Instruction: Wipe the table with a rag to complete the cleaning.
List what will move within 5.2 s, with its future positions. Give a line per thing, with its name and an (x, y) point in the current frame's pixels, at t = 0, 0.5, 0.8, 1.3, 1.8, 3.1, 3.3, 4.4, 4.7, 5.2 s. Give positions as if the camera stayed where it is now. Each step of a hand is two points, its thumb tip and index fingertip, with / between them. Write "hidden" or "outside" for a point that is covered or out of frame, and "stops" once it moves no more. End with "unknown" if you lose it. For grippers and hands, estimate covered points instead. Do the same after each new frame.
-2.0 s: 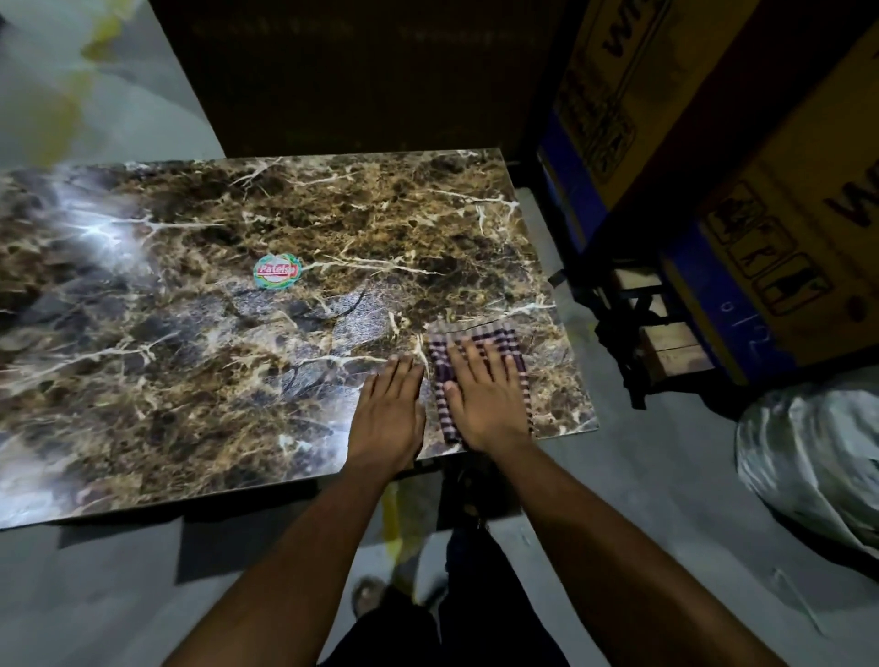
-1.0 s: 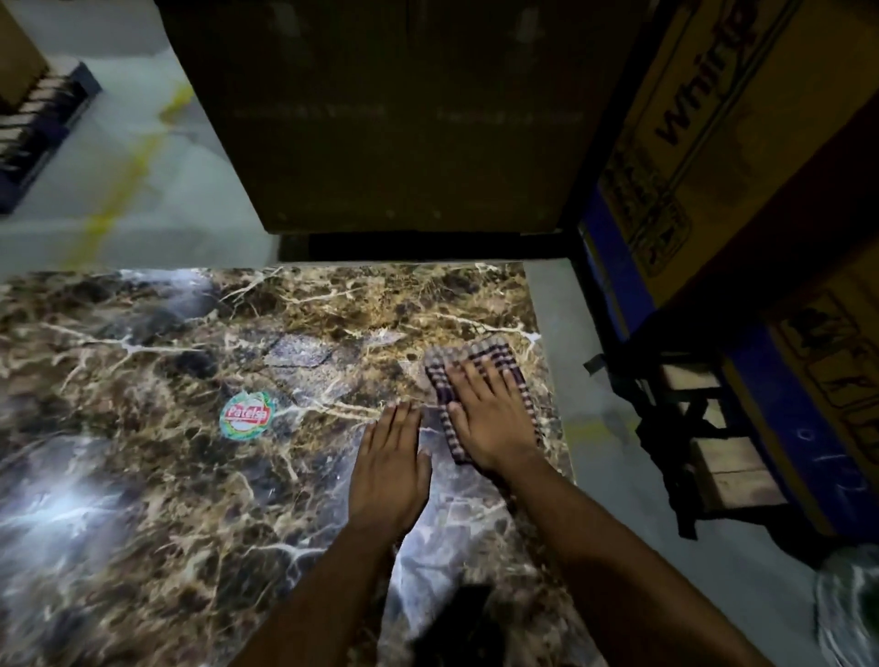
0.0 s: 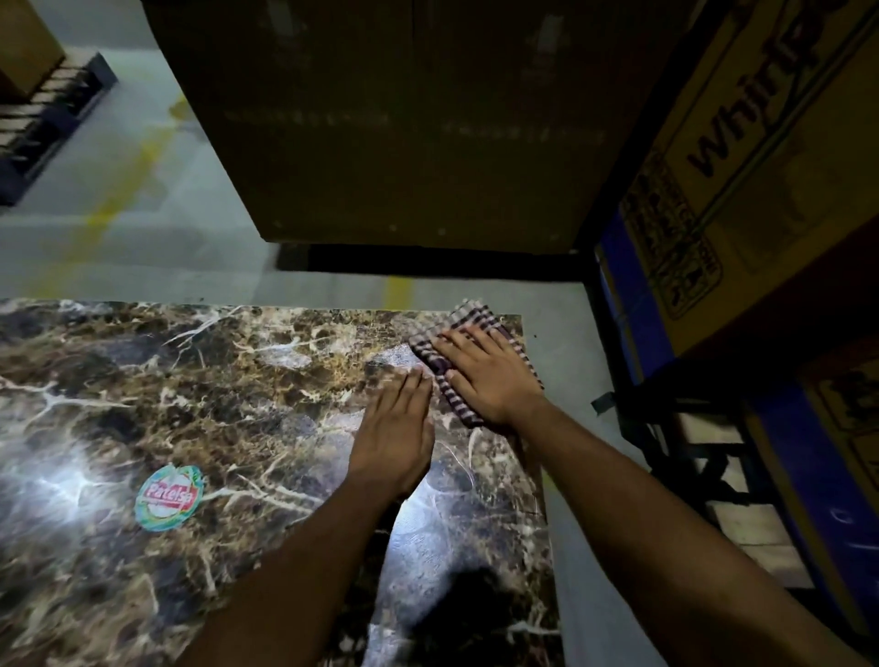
purple and white checkered rag: (475, 363) (510, 453) (525, 648) outside outside outside outside (470, 360) (513, 442) (597, 512)
left hand: (430, 412)/(424, 370) (429, 499)/(422, 451) (395, 647)/(394, 578) outside outside outside outside (314, 433)/(321, 393) (384, 492)/(384, 441) (370, 581)/(382, 497)
right hand: (451, 370)/(441, 338) (482, 459)/(486, 413) (494, 663)/(500, 586) outside outside outside outside (440, 354)/(459, 323) (500, 438)/(507, 404) (579, 586)/(578, 500)

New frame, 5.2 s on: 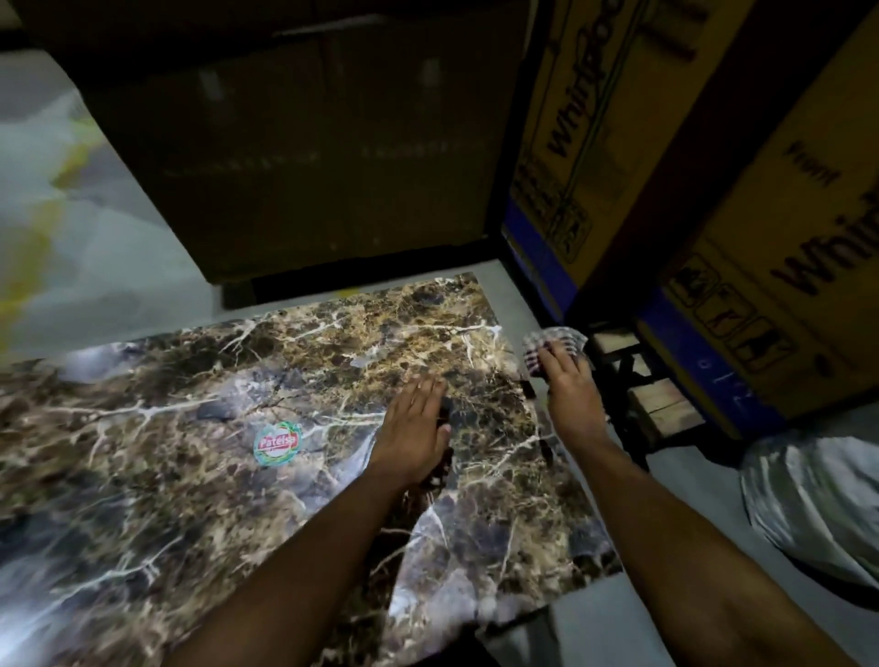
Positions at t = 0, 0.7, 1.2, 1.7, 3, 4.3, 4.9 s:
purple and white checkered rag: (555, 352) (232, 583) (173, 514) (49, 473) (87, 568) outside outside
left hand: (446, 421)/(437, 377) (226, 557)/(237, 529) (89, 491)/(78, 462) outside outside outside outside
right hand: (557, 395)/(543, 350) (210, 610)/(222, 528) (221, 549)/(166, 492) (129, 435)/(103, 429) (218, 596)/(177, 484) outside outside

